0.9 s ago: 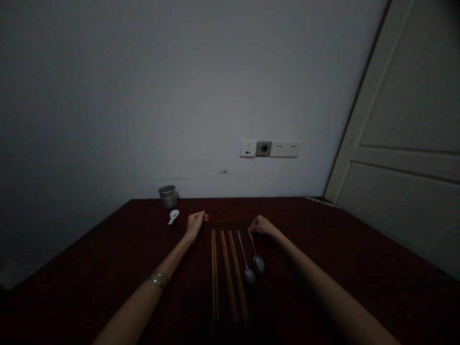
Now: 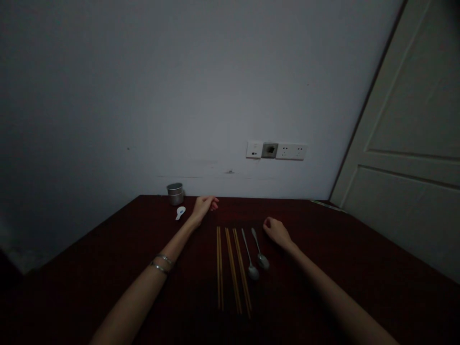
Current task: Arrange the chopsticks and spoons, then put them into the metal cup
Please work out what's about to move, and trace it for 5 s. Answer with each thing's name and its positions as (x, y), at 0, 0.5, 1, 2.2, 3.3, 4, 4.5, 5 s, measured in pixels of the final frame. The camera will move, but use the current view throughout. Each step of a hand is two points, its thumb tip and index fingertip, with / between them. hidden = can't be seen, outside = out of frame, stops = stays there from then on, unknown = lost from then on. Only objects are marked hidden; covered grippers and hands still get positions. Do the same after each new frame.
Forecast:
white ceramic spoon: (180, 212) (180, 212) (181, 213) (199, 209) (238, 230) (268, 236) (270, 243) (270, 245)
left hand: (215, 195)/(218, 201) (185, 195)/(183, 201) (182, 217)/(179, 227) (188, 195)/(183, 205) (238, 199)/(229, 213) (194, 207)/(198, 215) (197, 210)/(200, 218) (197, 210)/(200, 219)
right hand: (266, 226)/(265, 227) (272, 233)/(269, 229) (272, 233)/(269, 229) (272, 232)/(269, 229) (236, 210)/(235, 212) (267, 223)/(266, 225) (267, 231)/(270, 235) (266, 233)/(268, 236)

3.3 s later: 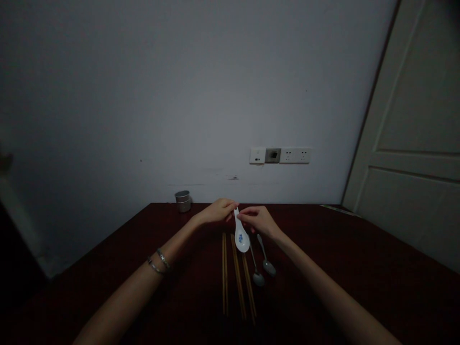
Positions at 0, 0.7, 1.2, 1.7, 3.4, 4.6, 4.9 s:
white ceramic spoon: (241, 235) (274, 241) (276, 249) (276, 251) stops
metal cup: (183, 201) (183, 201) (183, 201) (183, 201) (183, 200) (197, 196) (200, 195)
left hand: (239, 204)/(232, 218) (200, 213)/(205, 221) (203, 216)/(206, 224) (203, 216)/(206, 224) (184, 202)/(175, 200) unknown
right hand: (238, 215)/(238, 217) (272, 228)/(272, 231) (273, 237)/(276, 241) (272, 239)/(274, 241) (289, 238)/(286, 234) stops

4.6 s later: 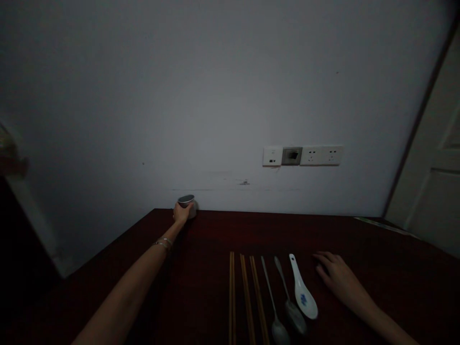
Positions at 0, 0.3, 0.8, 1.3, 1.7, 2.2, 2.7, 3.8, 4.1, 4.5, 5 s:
metal cup: (201, 204) (205, 203) (260, 223) (261, 230) (262, 231) (262, 231) (262, 231) stops

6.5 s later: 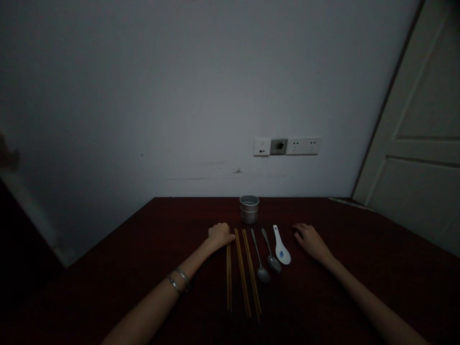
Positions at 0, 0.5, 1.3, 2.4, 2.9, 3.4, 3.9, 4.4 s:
pair of wooden chopsticks: (229, 269) (235, 236) (245, 219) (252, 207) (251, 207) (257, 210) stops
left hand: (232, 236)/(227, 235) (238, 203)/(232, 207) (243, 190)/(239, 195) (257, 187)/(257, 187) (256, 189)/(257, 188) (264, 196)/(267, 194) stops
right hand: (296, 232)/(292, 227) (296, 232)/(291, 226) (245, 210)/(242, 202) (250, 206)/(244, 204) (250, 205)/(244, 204) (270, 186)/(263, 177) (266, 188)/(259, 180) (267, 187)/(262, 177)

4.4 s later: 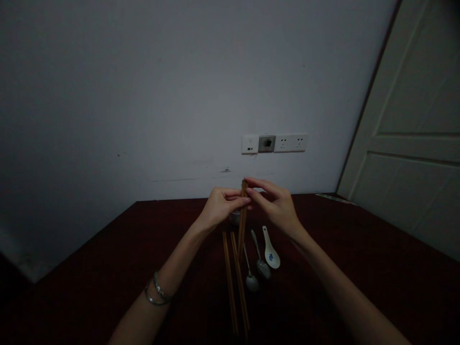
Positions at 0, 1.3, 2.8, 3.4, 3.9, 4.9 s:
pair of wooden chopsticks: (242, 219) (235, 215) (236, 183) (234, 188) stops
left hand: (251, 200)/(254, 197) (242, 192)/(242, 188) (210, 193)/(213, 196) (212, 198)/(214, 201) (213, 201)/(215, 203) (214, 204)/(216, 205)
right hand: (252, 190)/(246, 179) (234, 210)/(234, 211) (235, 176)/(235, 179) (233, 185)/(233, 188) (233, 188)/(234, 190) (234, 189)/(234, 191)

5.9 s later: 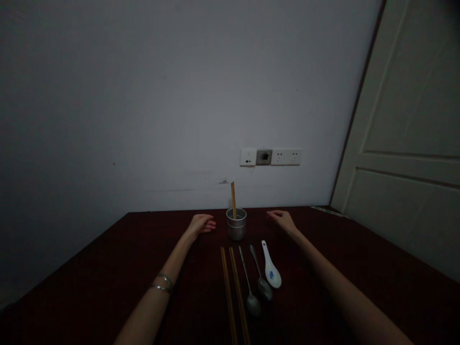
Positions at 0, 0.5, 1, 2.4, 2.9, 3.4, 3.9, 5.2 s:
pair of wooden chopsticks: (229, 296) (229, 296) (229, 296) (224, 284) (235, 239) (238, 243) (244, 236) (249, 244)
left hand: (213, 216)/(213, 218) (211, 231)/(210, 235) (220, 256)/(216, 260) (228, 244)/(223, 243) (237, 209)/(230, 211) (240, 213)/(233, 214) (249, 214)/(245, 210) (257, 222)/(258, 219)

